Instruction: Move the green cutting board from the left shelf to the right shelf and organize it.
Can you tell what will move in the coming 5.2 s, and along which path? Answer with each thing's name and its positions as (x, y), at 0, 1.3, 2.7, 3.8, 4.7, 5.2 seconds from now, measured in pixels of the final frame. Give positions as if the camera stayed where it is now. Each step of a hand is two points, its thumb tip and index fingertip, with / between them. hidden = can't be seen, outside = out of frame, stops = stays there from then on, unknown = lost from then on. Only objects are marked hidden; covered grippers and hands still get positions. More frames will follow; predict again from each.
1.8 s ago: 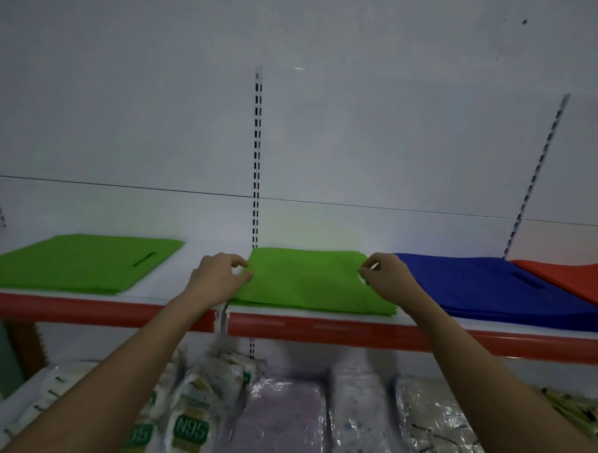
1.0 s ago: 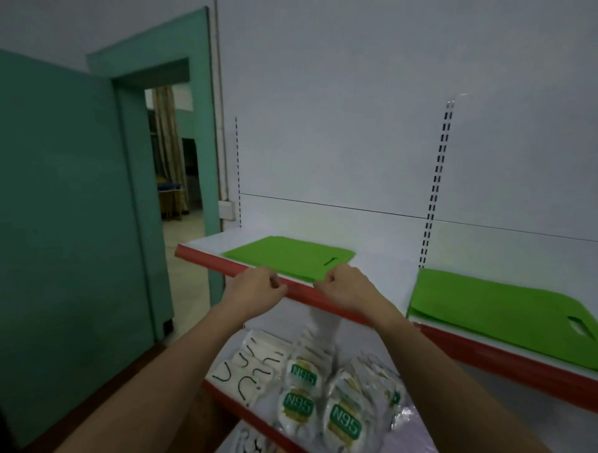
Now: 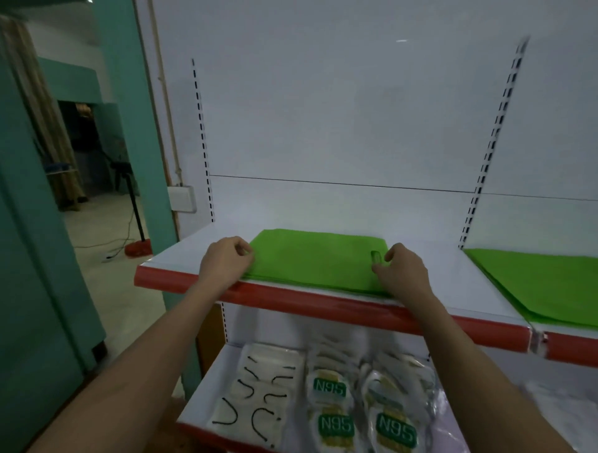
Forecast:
green flat bag with cut-out handle: (316, 260) (320, 230) outside (573, 291) (560, 286) (560, 286)
left hand: (251, 254)/(251, 252) (253, 232)/(257, 221) (505, 350)/(471, 285) (539, 303)/(500, 277) (477, 324)/(451, 331) (292, 331)/(279, 338)
right hand: (374, 264)/(388, 261) (387, 243)/(377, 234) outside outside (540, 314)/(545, 333) (355, 320)/(372, 337)

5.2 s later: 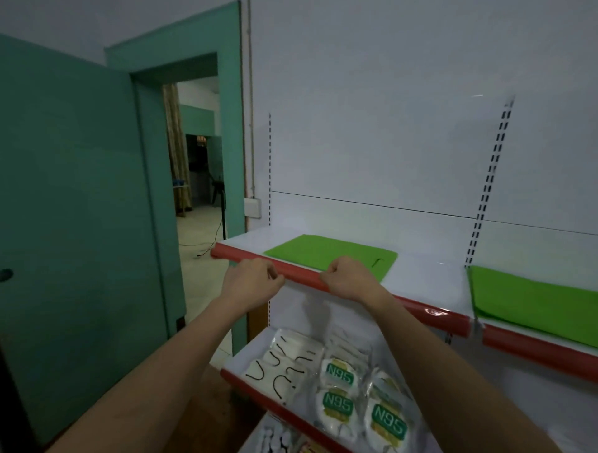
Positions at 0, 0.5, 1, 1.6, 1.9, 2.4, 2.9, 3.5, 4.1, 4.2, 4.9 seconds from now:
green flat bag with cut-out handle: (332, 254) (332, 254) (332, 254) (337, 257) (335, 255) (339, 250) (378, 252) (521, 319) (585, 321) (585, 314) (552, 314)
left hand: (283, 272)/(278, 278) (277, 249)/(279, 251) (293, 249)/(293, 242) (299, 251)/(295, 246) (298, 252)/(295, 247) (293, 248)/(305, 237) (328, 248)/(334, 230) (429, 309)/(428, 278) (493, 301)/(492, 285) (496, 294)/(493, 279) (501, 314)/(481, 285)
right hand: (323, 276)/(330, 286) (335, 255)/(335, 258) (364, 267)/(387, 262) (375, 267)/(389, 260) (375, 265)/(385, 256) (377, 251)/(373, 245) (421, 277)/(436, 261) outside outside outside outside

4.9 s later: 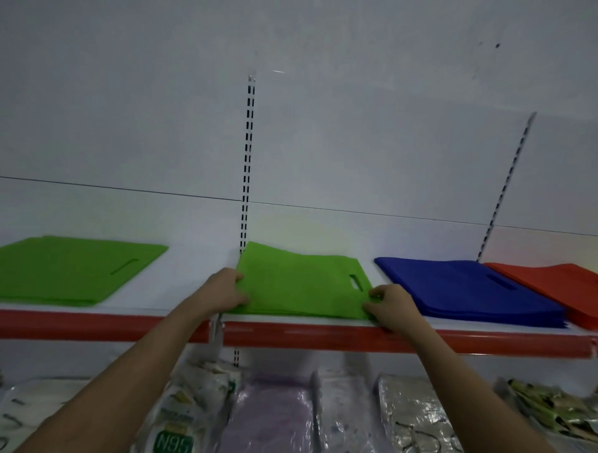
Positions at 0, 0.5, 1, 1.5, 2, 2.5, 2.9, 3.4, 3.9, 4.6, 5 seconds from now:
green flat bag with cut-out handle: (70, 269) (70, 269) (70, 269) (70, 269) (70, 269) (94, 274) (94, 270) (93, 252) (167, 238) (301, 278) (308, 282)
left hand: (250, 301)/(238, 272) (239, 286)/(235, 275) (14, 354)/(7, 360) outside outside outside outside outside (68, 263)/(69, 231) (246, 286)/(236, 267) (247, 288)/(238, 267)
right hand: (365, 305)/(372, 292) (315, 282)/(316, 287) (114, 334)/(129, 348) outside (85, 277)/(124, 263) (100, 285)/(135, 266) (115, 279)/(126, 262) (109, 254)/(111, 243) (203, 263)/(219, 240) (362, 293)/(367, 273) (362, 282)/(368, 271)

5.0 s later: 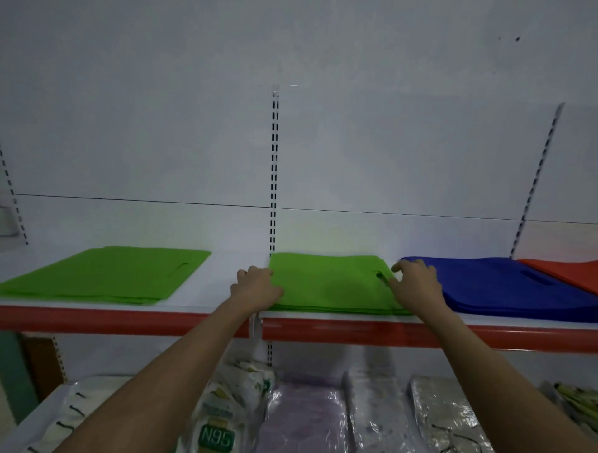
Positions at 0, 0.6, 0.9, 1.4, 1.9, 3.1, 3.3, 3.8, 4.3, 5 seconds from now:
green flat bag with cut-out handle: (112, 273) (112, 273) (112, 273) (112, 273) (112, 272) (123, 263) (141, 263) (236, 258) (315, 278) (333, 282)
left hand: (281, 288)/(270, 269) (154, 278)/(157, 284) (70, 275)/(74, 279) (16, 269)/(22, 264) (40, 277)/(43, 265) (45, 263)/(56, 248) (70, 260)/(75, 255) (157, 281)/(167, 258) (258, 294)/(246, 271) (276, 275)/(268, 260)
right hand: (389, 279)/(395, 270) (221, 272)/(239, 286) (148, 271)/(167, 280) (145, 275)/(159, 274) (164, 288)/(185, 280) (168, 252)/(162, 235) (193, 254)/(187, 242) (294, 274)/(296, 255) (396, 293)/(387, 277) (371, 257)/(371, 265)

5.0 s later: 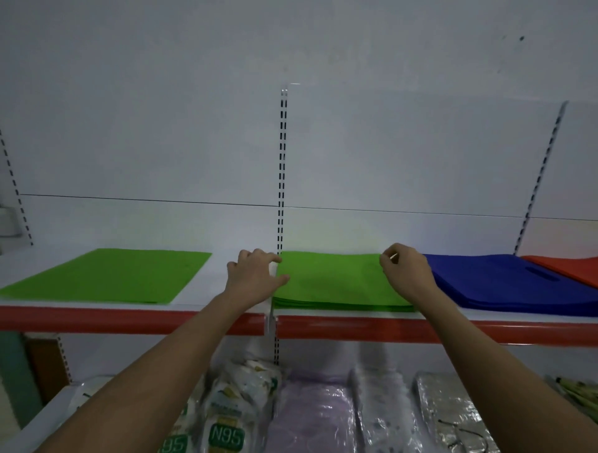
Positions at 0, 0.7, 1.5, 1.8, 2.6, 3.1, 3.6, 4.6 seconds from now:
green flat bag with cut-out handle: (114, 275) (114, 275) (114, 275) (117, 276) (130, 259) (162, 257) (252, 280) (341, 278)
left hand: (289, 273)/(280, 259) (133, 254)/(131, 261) (30, 277)/(34, 266) (49, 284)/(52, 272) (37, 264)/(50, 249) (58, 276)/(80, 251) (148, 315)/(152, 276) (291, 285)/(278, 267)
right hand: (383, 255)/(383, 262) (215, 234)/(218, 257) (160, 280)/(186, 278) (166, 288)/(194, 276) (176, 265)/(181, 263) (199, 268)/(188, 256) (308, 320)/(316, 288) (413, 292)/(410, 279)

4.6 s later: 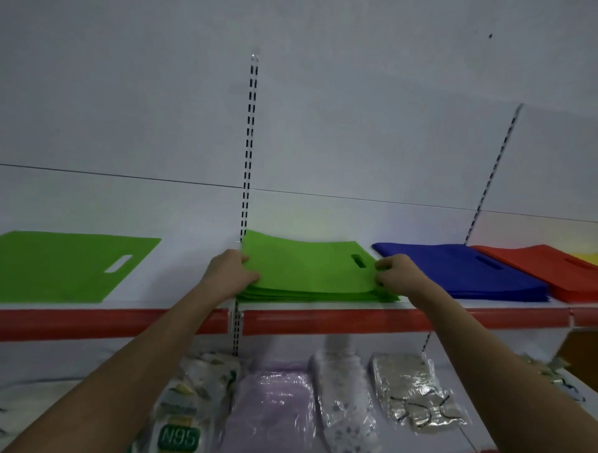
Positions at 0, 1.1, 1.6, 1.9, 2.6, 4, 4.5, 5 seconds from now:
green flat bag with cut-out handle: (308, 266) (323, 266) (323, 266) (323, 266) (323, 266) (323, 266) hidden hidden
green flat bag with cut-out handle: (65, 266) (65, 266) (65, 266) (65, 266) (115, 272) (231, 258) (294, 258) (300, 270)
left hand: (259, 275)/(243, 255) outside outside outside outside (87, 320)/(81, 263) (228, 280)/(209, 247) (266, 289)/(251, 273)
right hand: (383, 281)/(380, 268) (128, 286)/(147, 317) (24, 297)/(45, 302) (75, 271)/(85, 281) (84, 271)/(108, 265) (277, 309)/(286, 272) (360, 283)/(366, 260) (368, 287)/(374, 272)

